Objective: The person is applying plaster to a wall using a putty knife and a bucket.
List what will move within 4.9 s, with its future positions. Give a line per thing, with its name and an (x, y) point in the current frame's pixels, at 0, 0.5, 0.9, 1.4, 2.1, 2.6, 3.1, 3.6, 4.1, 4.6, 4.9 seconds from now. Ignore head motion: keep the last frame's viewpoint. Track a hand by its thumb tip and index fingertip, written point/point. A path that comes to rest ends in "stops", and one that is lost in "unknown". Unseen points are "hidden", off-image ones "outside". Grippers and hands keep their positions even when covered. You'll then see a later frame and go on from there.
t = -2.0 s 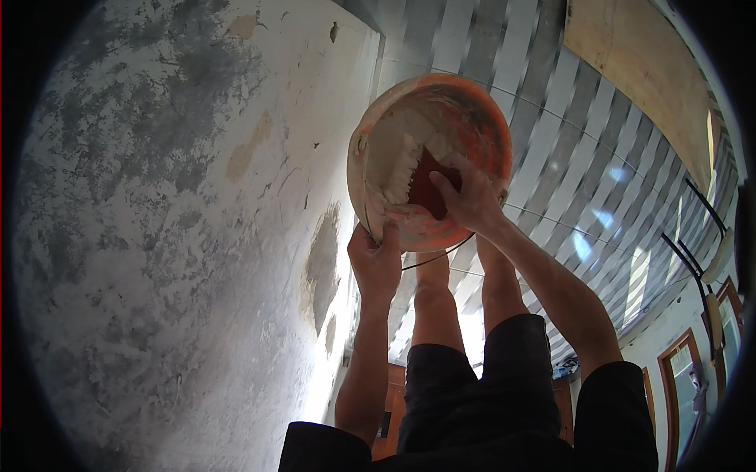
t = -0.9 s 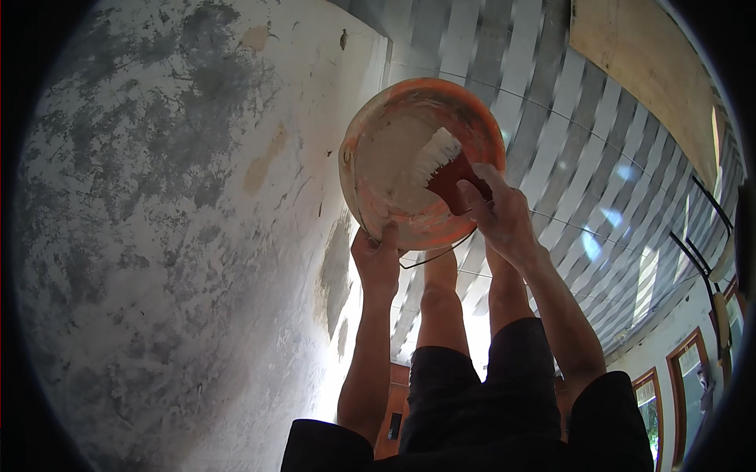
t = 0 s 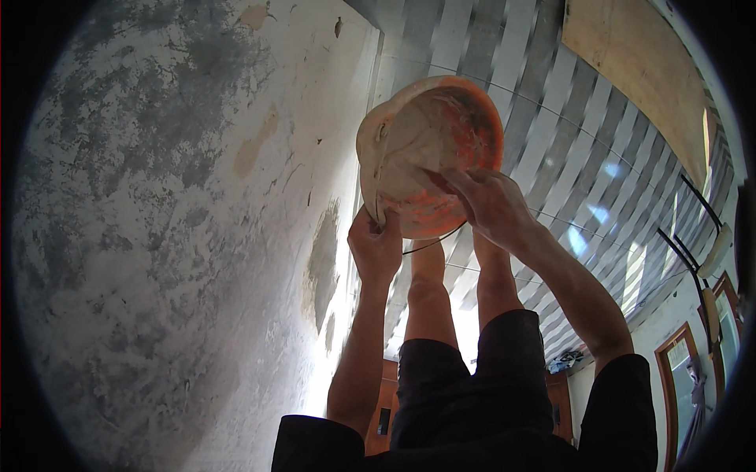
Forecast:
orange plaster bucket: (430, 157) (434, 153) (431, 150) (428, 147) (407, 175) (428, 155) (421, 159) (418, 159) stops
red putty knife: (435, 179) (446, 161) (414, 165) (420, 161) (432, 111) (376, 63) (378, 38) (361, 24) (362, 25) (354, 25) (362, 25)
left hand: (389, 206)/(391, 211) (395, 206)/(397, 209) (390, 206)/(392, 202) (388, 203)/(389, 200) (385, 205)/(382, 198) (382, 205)/(380, 199) (384, 207)/(380, 200) (380, 208)/(379, 204) (379, 206)/(376, 201) stops
right hand: (460, 190)/(452, 173) (462, 172)/(459, 155) (434, 181)/(432, 165) (438, 164)/(439, 148) (445, 132)/(447, 125) (382, 88)/(394, 73) (379, 57)/(392, 48) (358, 52)/(372, 43) (359, 52)/(372, 44) (352, 51)/(363, 43) (358, 52)/(368, 46)

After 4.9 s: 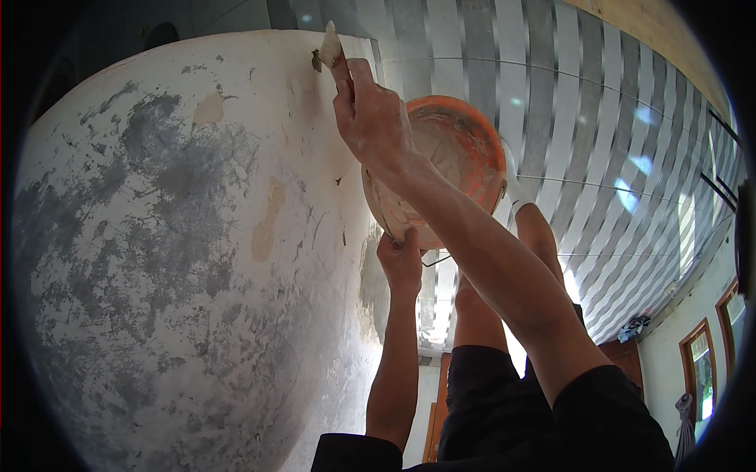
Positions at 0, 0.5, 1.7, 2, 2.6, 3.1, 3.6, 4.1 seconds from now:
orange plaster bucket: (439, 168) (441, 167) (440, 170) (440, 171) (439, 172) (443, 171) (439, 186) (438, 179)
red putty knife: (335, 57) (339, 57) (354, 59) (341, 60) (338, 65) (340, 82) (425, 128) (474, 176)
right hand: (343, 87)/(351, 76) (342, 87)/(350, 74) (359, 86)/(368, 79) (348, 90)/(355, 81) (350, 89)/(357, 80) (351, 104)/(358, 90) (449, 146)/(453, 127) (493, 188)/(488, 165)

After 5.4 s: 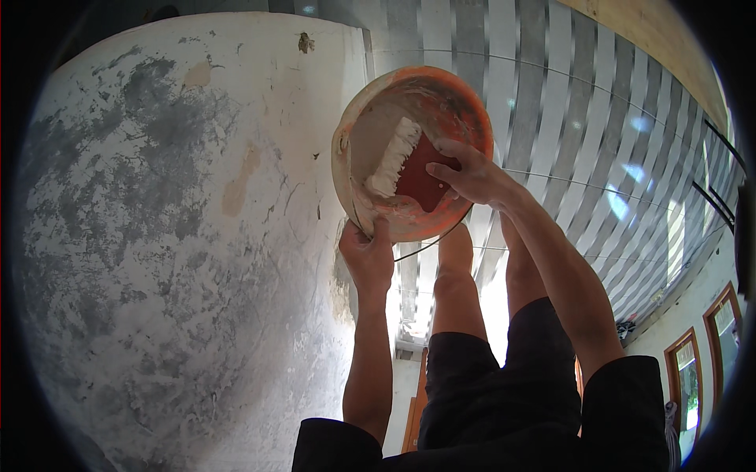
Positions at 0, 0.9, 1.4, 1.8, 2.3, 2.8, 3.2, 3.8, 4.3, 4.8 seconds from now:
orange plaster bucket: (411, 153) (402, 148) (405, 141) (405, 142) (404, 145) (401, 146) (400, 143) (397, 137) (389, 129) (384, 118)
red putty knife: (412, 166) (357, 54) (328, 42) (319, 55) (328, 41) (328, 41) (340, 42) (341, 42) (351, 51) (390, 77)
left hand: (380, 216)/(381, 213) (384, 192)/(376, 183) (380, 196)/(373, 186) (378, 195)/(374, 187) (379, 198)/(376, 189) (379, 198)/(375, 189) (379, 194)/(373, 185) (379, 188)/(372, 177) (375, 177)/(368, 168) (375, 169)/(367, 160)
right hand: (431, 167)/(432, 159) (374, 63)/(385, 51) (337, 60)/(345, 48) (330, 78)/(335, 69) (341, 57)/(344, 47) (346, 59)/(349, 48) (355, 56)/(360, 45) (360, 55)/(362, 48) (369, 55)/(377, 49) (413, 77)/(411, 71)

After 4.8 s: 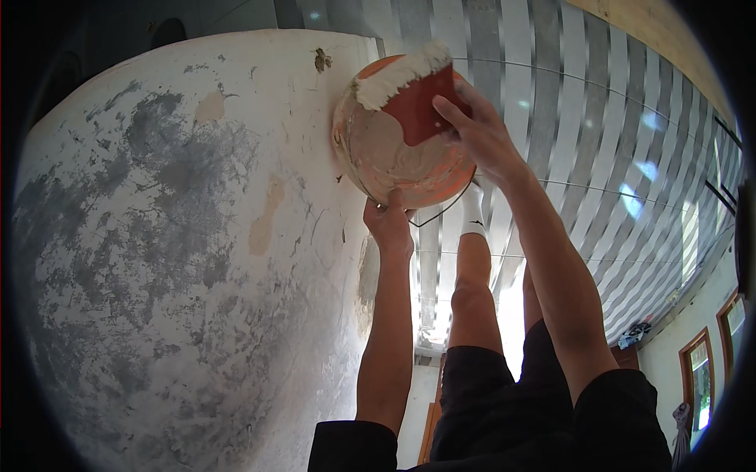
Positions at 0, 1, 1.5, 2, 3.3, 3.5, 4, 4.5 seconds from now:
orange plaster bucket: (406, 135) (429, 154) (439, 164) (430, 167) (429, 166) (432, 167) (436, 167) (428, 164)
red putty knife: (413, 96) (441, 130) (438, 130) (440, 150) (457, 137) (441, 159) (426, 184) (438, 175)
left hand: (399, 188)/(390, 179) (414, 220)/(407, 209) (420, 228)/(417, 222) (419, 227)/(411, 215) (412, 229)/(411, 220) (412, 232)/(409, 223) (411, 232)/(410, 225) (415, 224)/(412, 214)
right hand: (438, 96)/(434, 88) (452, 152)/(453, 133) (455, 140)/(456, 122) (467, 153)/(463, 140) (472, 150)/(469, 127) (457, 165)/(452, 149) (442, 187)/(434, 173) (461, 183)/(462, 171)

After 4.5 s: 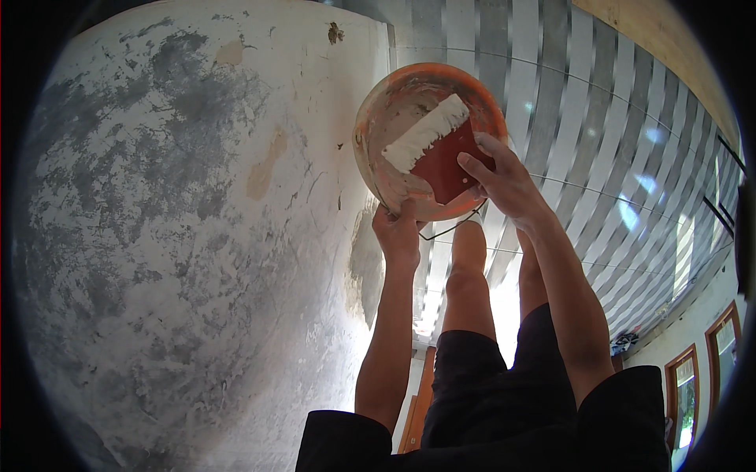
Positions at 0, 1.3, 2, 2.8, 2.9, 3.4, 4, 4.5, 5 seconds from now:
red putty knife: (438, 150) (337, 112) (346, 104) (339, 126) (342, 113) (335, 116) (328, 128) (342, 111) (339, 128)
left hand: (412, 199)/(410, 190) (418, 206)/(406, 193) (410, 205)/(404, 198) (399, 204)/(389, 188) (395, 207)/(389, 190) (399, 212)/(389, 193) (415, 205)/(384, 187) (412, 206)/(410, 205) (419, 207)/(392, 191)
right hand: (461, 158)/(462, 148) (350, 133)/(353, 117) (351, 125)/(356, 117) (346, 149)/(346, 133) (349, 140)/(349, 123) (334, 144)/(333, 123) (329, 144)/(330, 128) (362, 120)/(364, 126) (353, 137)/(354, 141)

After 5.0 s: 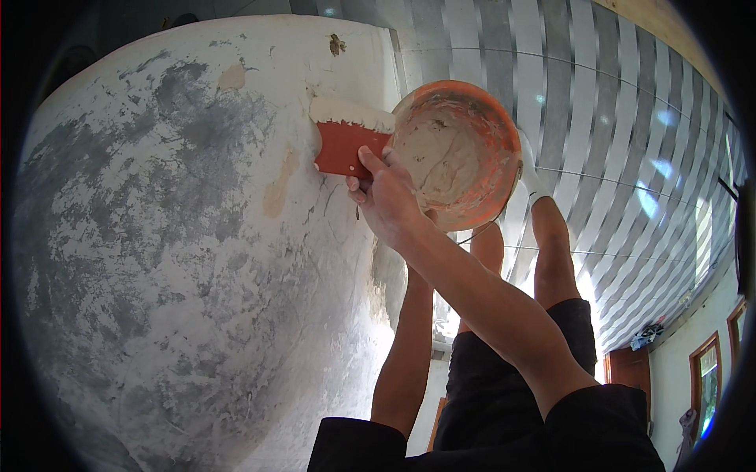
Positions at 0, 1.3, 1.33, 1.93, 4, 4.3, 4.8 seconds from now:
red putty knife: (348, 139) (338, 130) (339, 132) (305, 113) (314, 98) (320, 72) (340, 73)
right hand: (364, 147)/(364, 151) (355, 136)/(356, 140) (356, 139)/(356, 143) (323, 164)/(320, 125) (338, 145)/(332, 111) (349, 121)/(347, 87) (356, 111)/(353, 87)

